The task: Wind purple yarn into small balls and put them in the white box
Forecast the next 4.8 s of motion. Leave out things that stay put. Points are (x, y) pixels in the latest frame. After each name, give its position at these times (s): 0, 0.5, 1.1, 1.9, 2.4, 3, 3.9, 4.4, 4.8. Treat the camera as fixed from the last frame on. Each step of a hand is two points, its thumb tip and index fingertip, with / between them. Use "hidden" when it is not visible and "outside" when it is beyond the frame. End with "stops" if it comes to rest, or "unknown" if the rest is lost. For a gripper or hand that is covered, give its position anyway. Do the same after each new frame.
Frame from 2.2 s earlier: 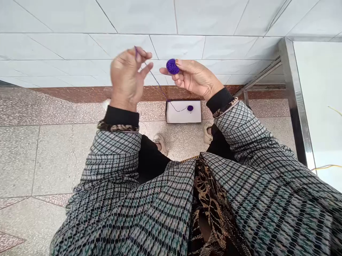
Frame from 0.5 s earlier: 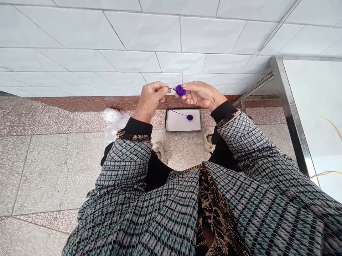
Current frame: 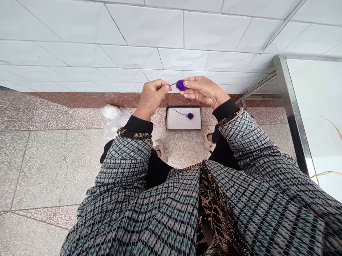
purple yarn ball: (182, 85) (179, 98) (178, 103) (183, 65) (178, 75) (176, 85) (178, 78) (182, 66) (175, 103)
purple yarn ball: (190, 116) (190, 116) (190, 116) (190, 116) (190, 116) (190, 116) (193, 126) (196, 119) (194, 116)
left hand: (169, 87)/(170, 91) (174, 96)/(173, 100) (172, 97)/(170, 101) (175, 97)/(175, 103) (170, 93)/(170, 98) (171, 91)/(168, 97) (179, 108)/(180, 112) (177, 95)/(172, 101) (174, 94)/(168, 99)
right hand: (174, 81)/(182, 82) (177, 97)/(179, 95) (176, 100)/(176, 98) (181, 70)/(181, 67) (178, 78)/(177, 76) (175, 87)/(177, 84) (174, 79)/(178, 76) (179, 69)/(183, 71) (175, 103)/(173, 99)

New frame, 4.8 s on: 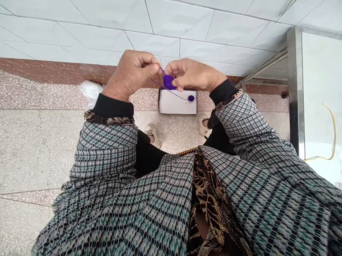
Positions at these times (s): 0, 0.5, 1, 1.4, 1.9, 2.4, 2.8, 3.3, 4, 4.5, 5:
purple yarn ball: (169, 82) (172, 77) (176, 36) (179, 25) (171, 43) (167, 83) (171, 45) (182, 18) (173, 40) (182, 17) (170, 39)
purple yarn ball: (191, 98) (187, 102) (182, 105) (179, 108) (174, 109) (178, 111) (179, 111) (179, 111) (179, 111) (183, 107) (192, 101)
left hand: (167, 69)/(160, 75) (173, 89)/(168, 94) unknown
right hand: (169, 81)/(167, 76) (172, 79)/(172, 73) (172, 39)/(176, 40) (173, 32)/(174, 30) (169, 49)/(167, 44) (166, 84)/(167, 79) (162, 77)/(169, 81) (173, 23)/(173, 17) (171, 40)/(175, 37) (175, 24)/(176, 14) (169, 44)/(170, 31)

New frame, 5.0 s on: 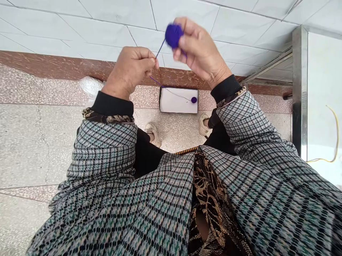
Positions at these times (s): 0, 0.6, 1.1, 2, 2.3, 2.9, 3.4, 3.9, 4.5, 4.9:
purple yarn ball: (174, 36) (173, 39) (169, 72) (182, 16) (170, 82) (172, 83) (171, 45) (177, 28) (171, 90) (174, 34)
purple yarn ball: (194, 100) (194, 104) (190, 110) (185, 110) (189, 108) (194, 108) (190, 109) stops
left hand: (158, 65)/(157, 69) (165, 67)/(162, 74) (156, 61)/(154, 65) (177, 74)/(166, 79) (167, 66)/(160, 73) (169, 75)/(162, 80) (180, 87)/(180, 87) (166, 68)/(162, 75) (150, 60)/(152, 70) (173, 78)/(170, 83)
right hand: (173, 41)/(174, 27) (170, 43)/(171, 29) (167, 77)/(166, 66) (179, 24)/(179, 14) (166, 84)/(167, 78) (165, 87)/(169, 77) (168, 48)/(167, 36) (166, 25)/(169, 24) (172, 91)/(170, 87) (168, 39)/(175, 35)

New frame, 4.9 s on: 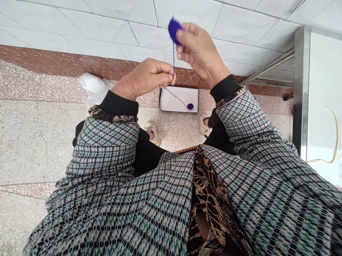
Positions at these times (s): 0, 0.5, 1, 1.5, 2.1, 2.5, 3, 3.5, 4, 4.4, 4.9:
purple yarn ball: (175, 31) (199, 4) (174, 78) (172, 86) (173, 65) (193, 16) (179, 91) (174, 52) (188, 11) (175, 84) (173, 67)
left hand: (174, 77)/(171, 81) (170, 74)/(161, 82) (148, 62)/(155, 66) (164, 77)/(165, 82) (168, 85)/(167, 91) (160, 74)/(160, 78) (164, 82)/(164, 87) (165, 84)/(165, 91) (172, 79)/(167, 81) (157, 74)/(160, 79) (167, 82)/(165, 89)
right hand: (170, 36)/(176, 32) (201, 2)/outside (173, 88)/(172, 73) (167, 91)/(174, 83) (165, 65)/(174, 58) (179, 22)/(181, 14) (174, 93)/(182, 88) (168, 57)/(176, 49) (181, 12)/outside (174, 88)/(175, 83) (169, 69)/(172, 62)

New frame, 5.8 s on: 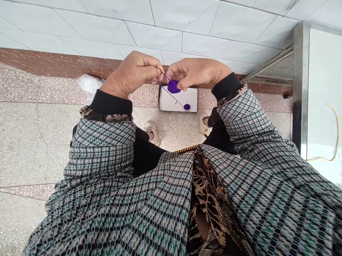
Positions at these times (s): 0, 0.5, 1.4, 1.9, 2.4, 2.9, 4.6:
purple yarn ball: (174, 87) (186, 5) (169, 63) (185, 11) (175, 69) (172, 75) (217, 2)
left hand: (158, 77)/(161, 81) (162, 80)/(160, 85) (166, 81)/(166, 89) (162, 75)/(163, 82) (163, 75)/(159, 79) (167, 79)/(164, 85) unknown
right hand: (171, 91)/(173, 87) (184, 2)/outside (161, 67)/(167, 59) (177, 12)/(182, 13) (175, 74)/(171, 63) (174, 75)/(169, 66) outside

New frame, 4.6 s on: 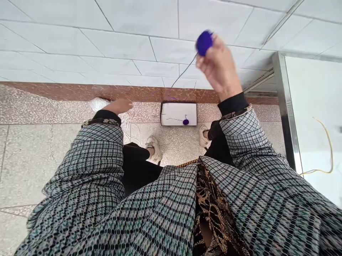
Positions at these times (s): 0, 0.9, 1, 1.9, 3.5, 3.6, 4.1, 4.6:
purple yarn ball: (204, 43) (184, 60) (180, 75) (202, 77) (180, 100) (192, 85) (266, 27) (189, 70)
right hand: (199, 41)/(207, 36) (179, 63)/(183, 58) (179, 80)/(179, 72) (202, 82)/(195, 74) (180, 104)/(179, 93) (190, 89)/(185, 79) (264, 38)/(256, 29) (188, 74)/(186, 64)

